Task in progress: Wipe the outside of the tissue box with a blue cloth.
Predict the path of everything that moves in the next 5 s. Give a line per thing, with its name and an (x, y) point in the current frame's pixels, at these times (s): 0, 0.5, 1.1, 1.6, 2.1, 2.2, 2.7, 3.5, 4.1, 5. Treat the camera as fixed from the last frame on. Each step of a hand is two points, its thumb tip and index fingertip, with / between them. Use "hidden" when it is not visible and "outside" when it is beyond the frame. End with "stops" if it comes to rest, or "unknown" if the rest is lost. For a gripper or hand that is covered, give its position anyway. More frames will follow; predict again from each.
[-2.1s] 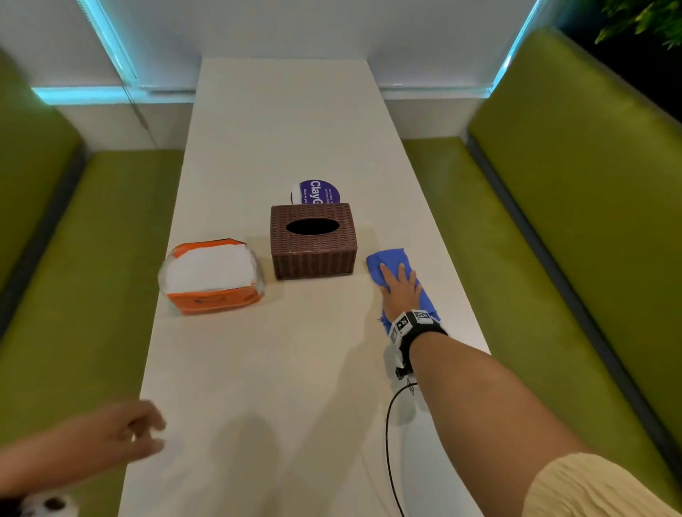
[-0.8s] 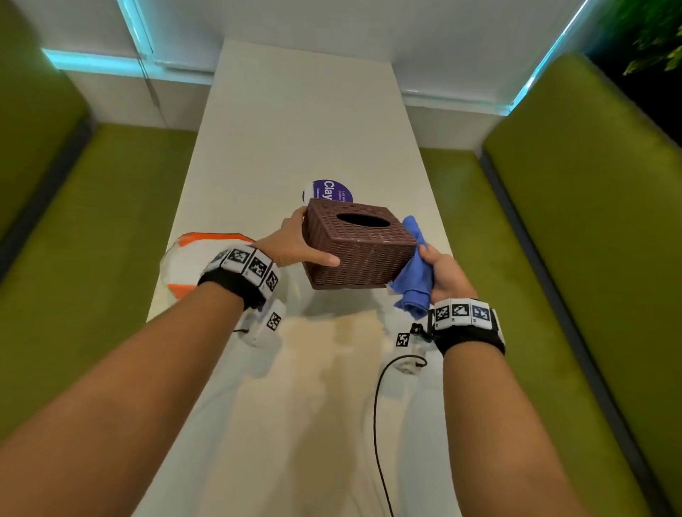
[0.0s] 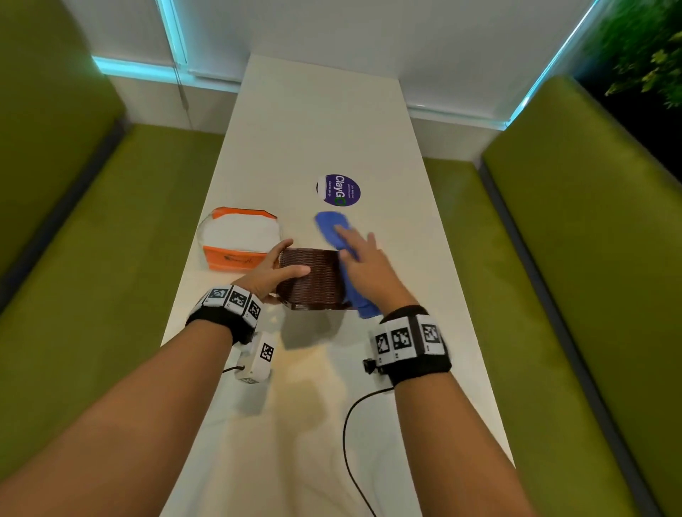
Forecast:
brown woven tissue box: (315, 279) (322, 273) (316, 271) (332, 263) (319, 265) (320, 265) (321, 267) (339, 279) (324, 279) (340, 282)
brown tissue box base panel: hidden hidden hidden (314, 296) (307, 297) (309, 296) (313, 299) (335, 314) (323, 314) (332, 313)
blue cloth: (343, 256) (361, 281) (357, 270) (361, 286) (357, 269) (354, 272) (359, 283) (373, 280) (354, 267) (380, 286)
left hand: (316, 270)/(297, 241) (320, 260)/(307, 242) (317, 257)/(308, 251) (319, 247)/(308, 245) (316, 243)/(300, 247) (314, 247)/(301, 246) (305, 247)/(296, 253) (331, 257)/(338, 277) (326, 256)/(332, 274) (328, 256)/(332, 279)
right hand: (344, 249)/(336, 223) (367, 254)/(356, 253) (368, 250)/(386, 245) (379, 269)/(396, 259) (361, 256)/(373, 236) (363, 253)/(380, 240) (368, 257)/(367, 243) (388, 257)/(385, 249) (352, 257)/(354, 230) (386, 263)/(377, 247)

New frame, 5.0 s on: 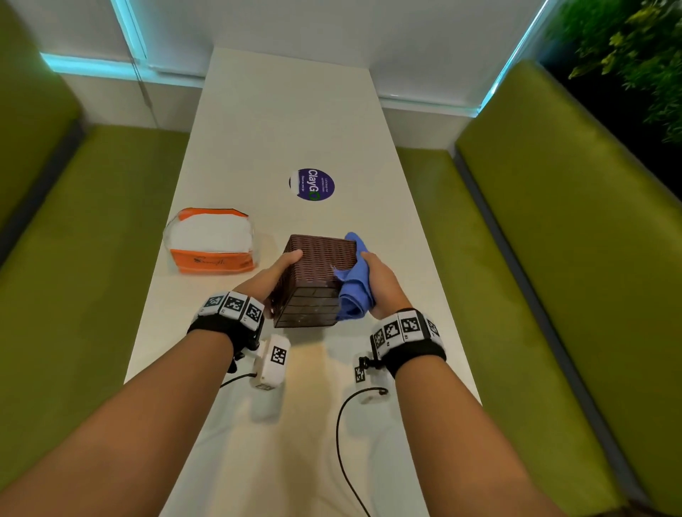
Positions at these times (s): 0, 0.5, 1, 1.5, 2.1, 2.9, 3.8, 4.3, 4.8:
brown woven tissue box: (315, 277) (297, 268) (290, 264) (348, 277) (293, 277) (301, 281) (307, 282) (299, 280) (294, 272)
brown tissue box base panel: (308, 309) hidden hidden hidden (280, 313) (298, 313) (299, 314) (293, 316) (296, 323)
blue cloth: (355, 279) (310, 272) (301, 275) (303, 270) (342, 276) (352, 290) (339, 281) (328, 280) (322, 273)
left hand: (300, 252)/(306, 275) (271, 272)/(291, 273) (289, 253)/(299, 273) (288, 264)/(290, 270) (286, 262)/(277, 285) (275, 267)/(277, 295) (303, 260)/(311, 280) (288, 264)/(300, 282) (305, 256)/(301, 273)
right hand: (359, 256)/(350, 240) (310, 246)/(320, 227) (306, 258)/(312, 236) (294, 262)/(295, 234) (329, 263)/(342, 242) (352, 270)/(345, 256) (343, 261)/(353, 236) (333, 251)/(332, 233) (317, 252)/(326, 226)

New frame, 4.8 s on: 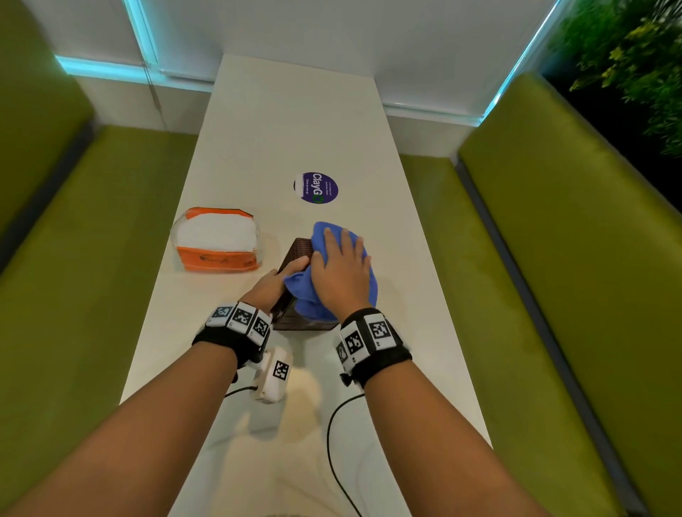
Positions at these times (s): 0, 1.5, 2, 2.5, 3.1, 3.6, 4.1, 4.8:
brown woven tissue box: (297, 271) (333, 267) (326, 295) (321, 297) (311, 293) (317, 302) (309, 297) (313, 295)
blue cloth: (325, 273) (395, 307) (382, 289) (365, 289) (334, 271) (330, 289) (337, 277) (359, 282)
left hand: (309, 255)/(304, 272) (305, 273)/(311, 264) (313, 310)/(268, 248) (307, 323)/(288, 254) (306, 322)/(299, 255) (301, 321)/(304, 261) (305, 323)/(305, 263) (307, 322)/(301, 259)
right hand: (320, 252)/(329, 227) (377, 263)/(378, 252) (375, 262)/(368, 262) (343, 260)/(341, 264) (312, 255)/(319, 241) (327, 293)/(308, 281) (313, 243)/(322, 227) (347, 273)/(364, 265)

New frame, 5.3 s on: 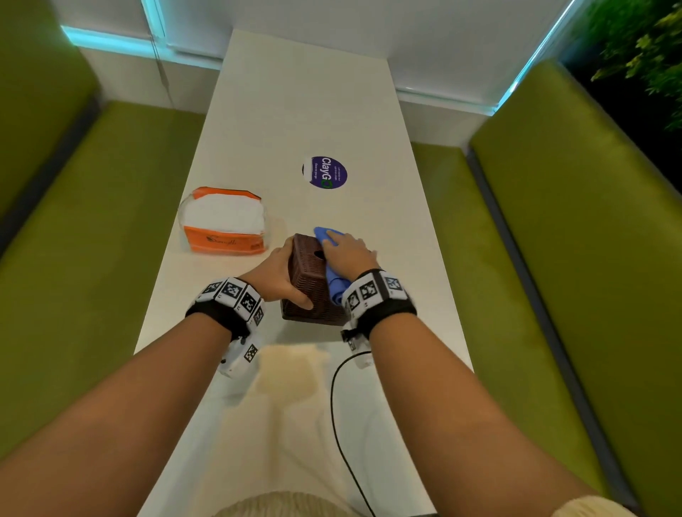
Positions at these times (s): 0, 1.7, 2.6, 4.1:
brown woven tissue box: (310, 279) (337, 278) (317, 278) (314, 274)
brown tissue box base panel: hidden (335, 285) (316, 269) (298, 271)
blue cloth: (334, 267) (395, 297) (363, 273) (322, 256)
left hand: (314, 307)/(306, 246) (302, 320)/(311, 228) (303, 311)/(294, 246) (301, 303)/(294, 247)
right hand: (323, 240)/(325, 233) (370, 276)/(378, 260) (359, 267)/(362, 241) (301, 251)/(292, 229)

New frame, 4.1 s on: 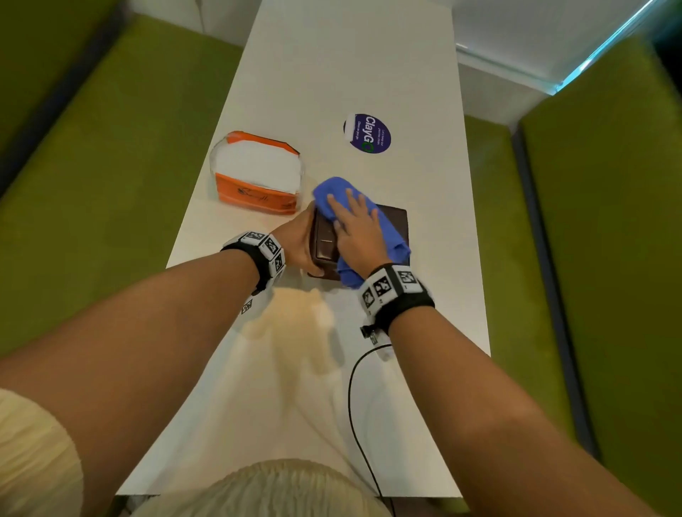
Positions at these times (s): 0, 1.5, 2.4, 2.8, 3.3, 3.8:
brown woven tissue box: (346, 245) (351, 232) (344, 226) (357, 220) (361, 196) (366, 187)
brown tissue box base panel: (330, 240) (351, 222) (345, 215) (358, 210) (363, 185) (367, 176)
blue cloth: (360, 229) (392, 226) (386, 209) (407, 226) (422, 222) (427, 234)
left hand: (329, 274)/(328, 213) (336, 265)/(326, 201) (336, 260)/(327, 196) (331, 252)/(325, 187) (333, 226)/(329, 163) (342, 212)/(337, 157)
right hand: (339, 220)/(331, 193) (394, 204)/(411, 187) (382, 196)/(393, 174) (424, 204)/(419, 210) (411, 220)/(428, 201) (418, 218)/(427, 209)

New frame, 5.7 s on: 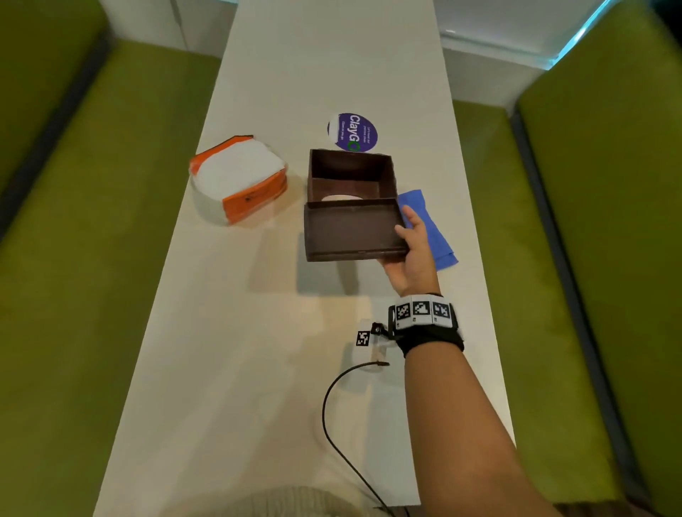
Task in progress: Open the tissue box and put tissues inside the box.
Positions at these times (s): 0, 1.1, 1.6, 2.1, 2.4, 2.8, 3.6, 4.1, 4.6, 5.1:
orange plastic tissue wrapper: (242, 187) (242, 187) (242, 187) (242, 187) (236, 198) (239, 199) (250, 211) (214, 201) stops
stack of white tissues: (238, 169) (238, 169) (236, 176) (234, 183) (233, 187) (245, 182) (266, 118) (294, 181) (320, 215) (308, 175)

